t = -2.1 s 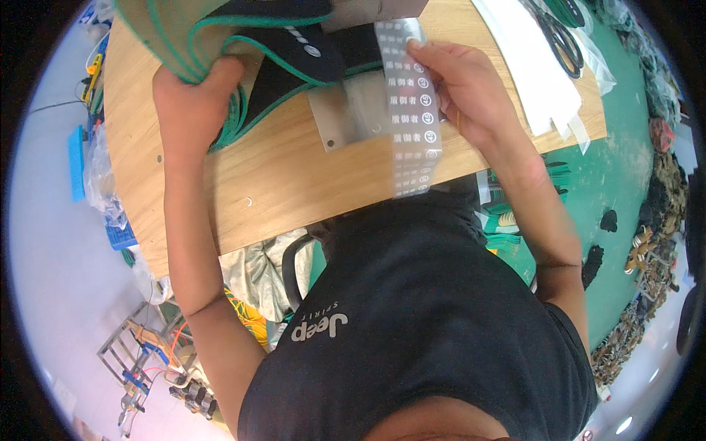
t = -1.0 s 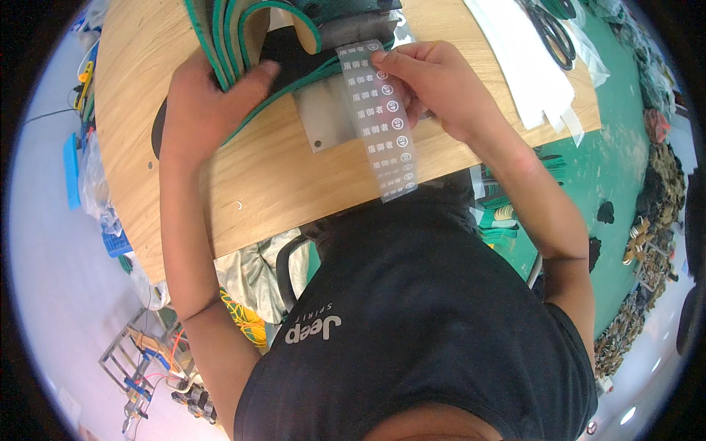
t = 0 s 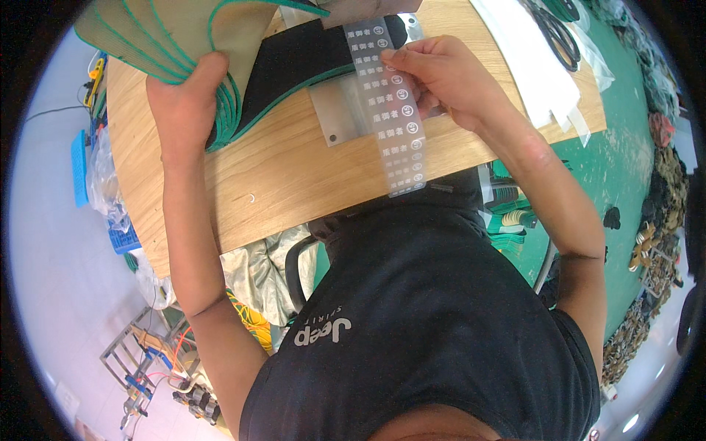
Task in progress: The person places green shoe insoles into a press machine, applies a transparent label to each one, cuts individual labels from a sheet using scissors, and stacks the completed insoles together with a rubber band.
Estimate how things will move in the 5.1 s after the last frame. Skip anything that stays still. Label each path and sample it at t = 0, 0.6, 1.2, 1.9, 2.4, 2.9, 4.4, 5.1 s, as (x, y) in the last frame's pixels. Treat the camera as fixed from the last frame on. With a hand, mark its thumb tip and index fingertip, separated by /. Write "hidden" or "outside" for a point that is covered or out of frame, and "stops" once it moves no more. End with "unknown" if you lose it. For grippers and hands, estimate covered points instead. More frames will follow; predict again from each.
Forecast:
stack of green and black insoles: (243, 72) (271, 59) (248, 73) (241, 74) (257, 67) (260, 59) (224, 77) (233, 81)
left hand: (217, 51)/(208, 42) (291, 70)/(273, 55) (237, 53)/(224, 40) (218, 57)/(205, 41) (250, 62)/(239, 58) (274, 63)/(257, 46) (204, 54)/(190, 40) (212, 53)/(199, 46)
right hand: (385, 53)/(386, 76) (388, 54)/(390, 78) (400, 46)/(398, 68) (383, 51)/(383, 74) (381, 51)/(386, 72) (405, 67)/(407, 90) (392, 51)/(396, 77) (385, 57)/(393, 82)

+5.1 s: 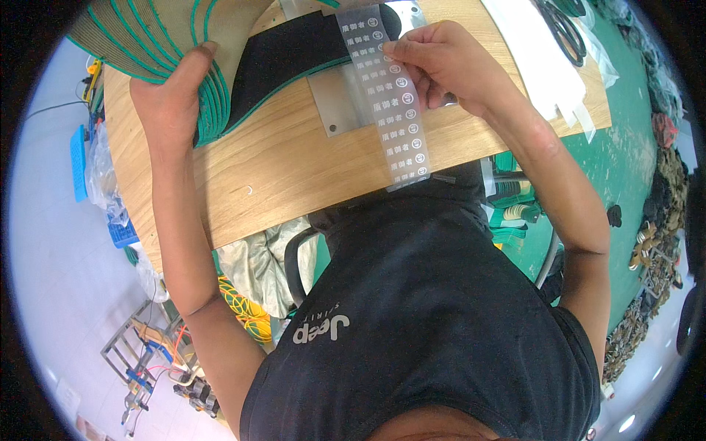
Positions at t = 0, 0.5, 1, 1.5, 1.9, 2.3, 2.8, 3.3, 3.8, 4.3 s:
stack of green and black insoles: (229, 72) (235, 70) (264, 54) (290, 47) (283, 49) (218, 68) (217, 77) stops
transparent label strip: (392, 97) (392, 108) (395, 108) (442, 99) (458, 101) (387, 99) stops
left hand: (207, 43)/(195, 37) (213, 46)/(202, 38) (294, 68)/(273, 31) (303, 74)/(281, 35) (284, 68)/(268, 36) (192, 48)/(182, 33) (192, 49)/(181, 35) (188, 54)/(162, 34) (190, 58)/(166, 31) (195, 59)/(169, 33)
right hand: (387, 46)/(395, 72) (387, 46)/(393, 71) (392, 61)/(400, 87) (457, 47)/(443, 57) (511, 31)/(497, 24) (385, 59)/(385, 77) (386, 47)/(390, 73) (384, 52)/(390, 77) stops

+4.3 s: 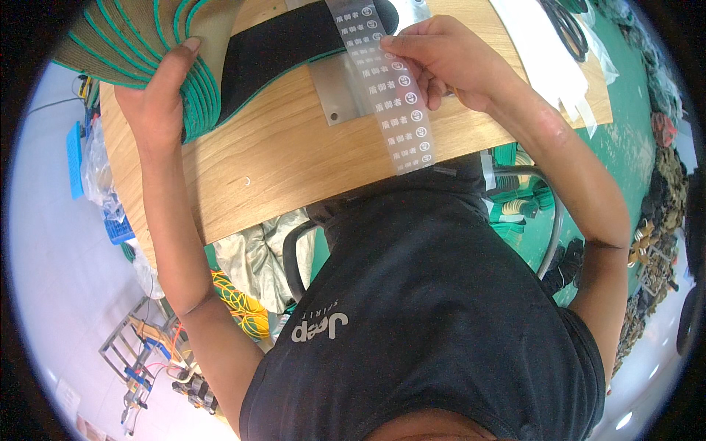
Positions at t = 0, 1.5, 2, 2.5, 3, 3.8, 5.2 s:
stack of green and black insoles: (215, 68) (213, 60) (242, 37) stops
transparent label strip: (393, 88) (408, 90) (442, 111) (400, 106) (410, 109) (459, 106) (462, 139)
black scissors: (561, 24) (561, 24) (561, 24) (561, 24) (562, 24) (556, 152) (600, 138)
left hand: (192, 46)/(166, 21) (205, 35)/(192, 29) (406, 118)/(406, 103) (393, 92)/(396, 73) (402, 78)/(407, 68) (466, 71)/(460, 65) (489, 116)/(484, 103)
right hand: (384, 40)/(390, 69) (414, 30)/(408, 49) (466, 139)/(458, 138) (570, 35)/(568, 26) (572, 28)/(575, 29) (574, 231)/(549, 153) (586, 158)/(594, 149)

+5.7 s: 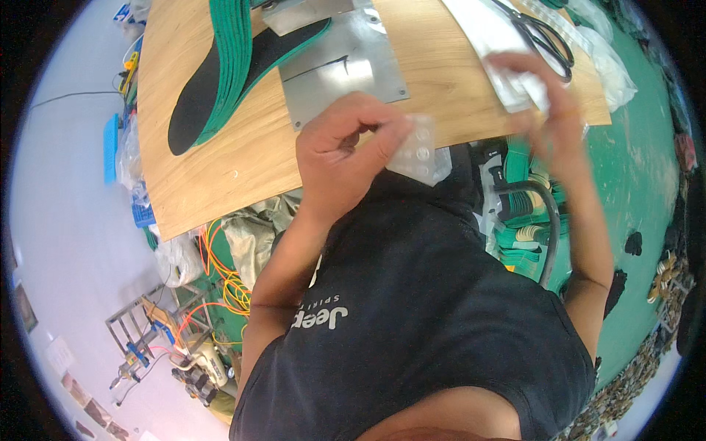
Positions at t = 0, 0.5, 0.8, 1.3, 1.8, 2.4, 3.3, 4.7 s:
stack of green and black insoles: (232, 68) (232, 68) (248, 51) (217, 66) (204, 80) (210, 77) (213, 78) (216, 81)
transparent label strip: (415, 149) (399, 130) (389, 155) (352, 167) (328, 111) (357, 104) stops
left hand: (406, 135)/(405, 124) (252, 78)/(206, 29) (273, 73)/(240, 24) (213, 74)/(203, 61) (193, 66)/(186, 60) (198, 62)/(190, 58) (204, 65)/(196, 60) (210, 66)/(200, 63)
right hand: (493, 104)/(500, 63) (400, 125)/(393, 129) (401, 146)/(396, 151) (384, 177)/(377, 162) (332, 91)/(339, 103) (341, 48)/(357, 69) (343, 54)/(360, 74) (347, 60)/(364, 80)

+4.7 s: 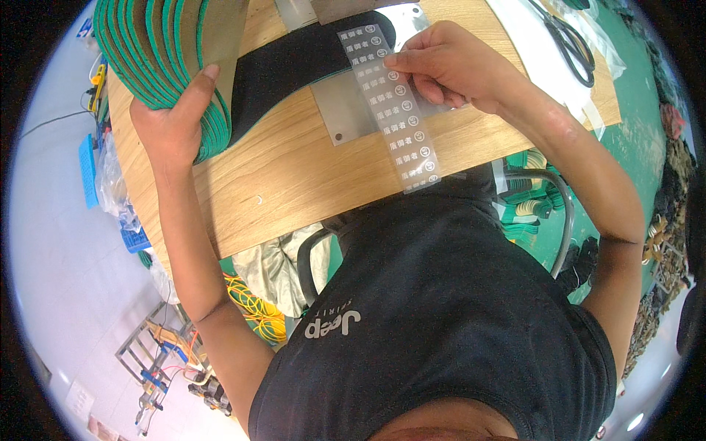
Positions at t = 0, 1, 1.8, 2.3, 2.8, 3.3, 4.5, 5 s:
stack of green and black insoles: (221, 86) (222, 86) (221, 85) (225, 83) (217, 92) (240, 99) (262, 212) (206, 273)
transparent label strip: (392, 108) (393, 111) (392, 113) (395, 117) (454, 92) outside outside hidden
stack of green and black insoles: outside outside outside outside outside outside (441, 113) (191, 242)
left hand: (210, 67)/(194, 63) (212, 67)/(195, 62) (213, 66)/(197, 64) (221, 69)/(204, 63) (232, 99)/(206, 69) (224, 151)/(206, 94) (191, 227)/(199, 202) (170, 251)/(137, 252)
right hand: (390, 58)/(410, 82) (386, 59)/(409, 85) (388, 59)/(413, 84) (388, 61)/(412, 86) outside/(471, 16) unknown

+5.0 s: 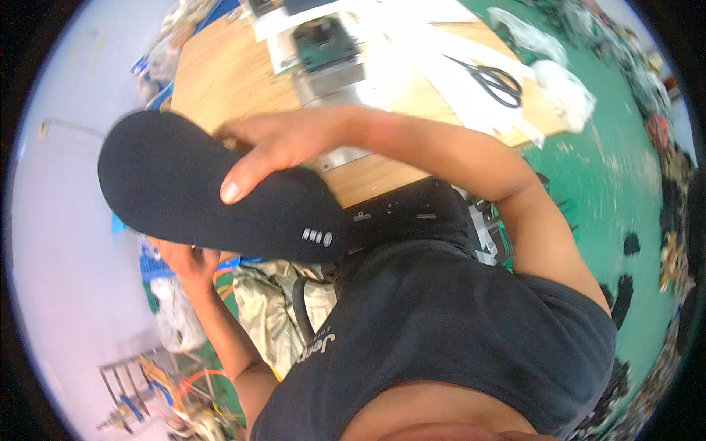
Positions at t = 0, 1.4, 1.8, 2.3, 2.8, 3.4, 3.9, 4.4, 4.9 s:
stack of green and black insoles: (221, 245) (248, 163) (244, 161) (233, 326) (260, 306) (285, 189) (398, 63) (450, 73) (488, 84)
stack of green and black insoles: (226, 193) (271, 195) (264, 193) (292, 364) (304, 345) (332, 241) (403, 123) (466, 68) (458, 75)
yellow rubber band: hidden (268, 156) (254, 149) (224, 270) (259, 270) (187, 187) (398, 110) (483, 93) (467, 96)
left hand: (200, 222)/(181, 205) (241, 242)/(181, 197) (215, 239)/(182, 197) (172, 238)/(182, 213) (276, 283)/(286, 237) (181, 176)/(180, 168) (308, 182)/(322, 159) (442, 177)/(401, 94) (464, 115)/(422, 64)
right hand: (238, 197)/(224, 153) (272, 217)/(229, 156) (263, 208)/(223, 160) (325, 386)/(258, 325) (340, 378)/(252, 335) (336, 267)/(278, 200) (420, 141)/(432, 52) (500, 82)/(505, 29) (521, 123)/(526, 112)

